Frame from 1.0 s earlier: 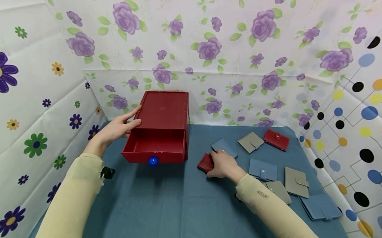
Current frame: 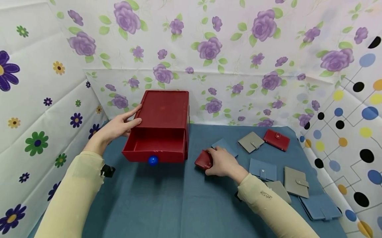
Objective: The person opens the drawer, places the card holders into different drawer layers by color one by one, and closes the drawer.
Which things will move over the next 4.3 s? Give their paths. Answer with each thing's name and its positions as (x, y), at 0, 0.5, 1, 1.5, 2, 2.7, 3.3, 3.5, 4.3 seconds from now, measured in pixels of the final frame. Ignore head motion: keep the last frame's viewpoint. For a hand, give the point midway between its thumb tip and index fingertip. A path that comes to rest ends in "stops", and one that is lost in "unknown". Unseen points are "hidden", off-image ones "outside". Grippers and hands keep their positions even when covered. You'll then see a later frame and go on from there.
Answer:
red card holder: (205, 161) (206, 157) (208, 151) (208, 146) (208, 141) (208, 140) (202, 136) (198, 135) (177, 135)
right hand: (203, 159) (204, 155) (204, 150) (205, 145) (205, 141) (204, 139) (197, 136) (193, 136) (175, 138)

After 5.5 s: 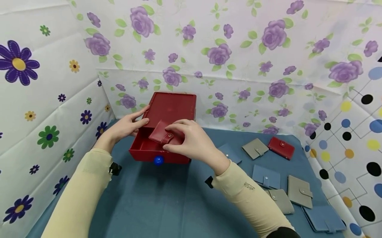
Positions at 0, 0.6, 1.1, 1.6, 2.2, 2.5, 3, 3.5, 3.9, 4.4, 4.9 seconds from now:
red card holder: (165, 135) (157, 135) (151, 137) (149, 139) (149, 139) (156, 145) stops
right hand: (163, 138) (156, 139) (150, 141) (147, 141) (147, 142) (148, 143) (149, 143) (150, 142) (152, 142) (155, 141) (163, 139)

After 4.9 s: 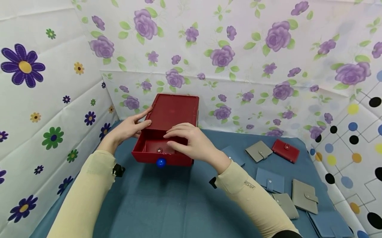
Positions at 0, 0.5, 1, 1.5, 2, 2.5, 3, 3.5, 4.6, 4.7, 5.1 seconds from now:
right hand: (165, 141) (193, 137) (215, 136) (232, 137) (255, 142) (275, 145) (280, 149) (279, 152) stops

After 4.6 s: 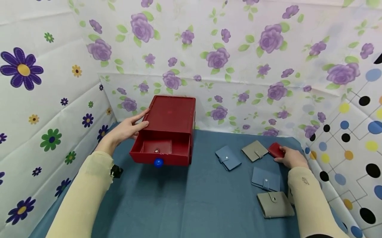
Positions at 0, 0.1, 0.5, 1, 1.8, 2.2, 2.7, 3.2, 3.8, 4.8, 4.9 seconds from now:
red card holder: (279, 151) (279, 152) (278, 152) (278, 153) (278, 152) (278, 152) (280, 150) (282, 150) (281, 149) (269, 148) (267, 147)
right hand: (273, 152) (274, 152) (274, 153) (274, 154) (274, 151) (276, 151) (278, 151) (280, 152) (278, 150) (265, 149) (264, 148)

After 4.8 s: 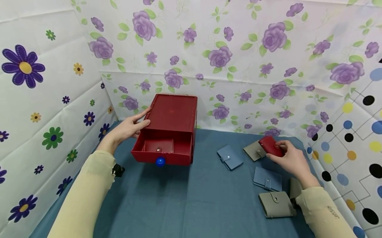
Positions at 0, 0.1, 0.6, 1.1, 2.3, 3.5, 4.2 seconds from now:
red card holder: (272, 147) (270, 147) (264, 147) (258, 146) (238, 147) (224, 148) (194, 142)
right hand: (267, 148) (266, 148) (259, 148) (254, 147) (235, 150) (221, 151) (193, 148)

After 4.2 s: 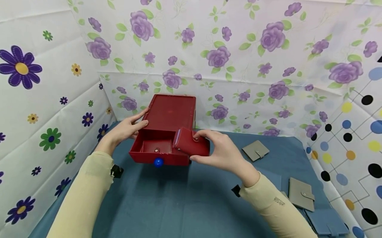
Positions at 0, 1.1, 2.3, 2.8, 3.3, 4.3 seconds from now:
red card holder: (192, 143) (167, 138) (173, 146) stops
right hand: (191, 148) (166, 143) (172, 145) (176, 142) (190, 140) (185, 161)

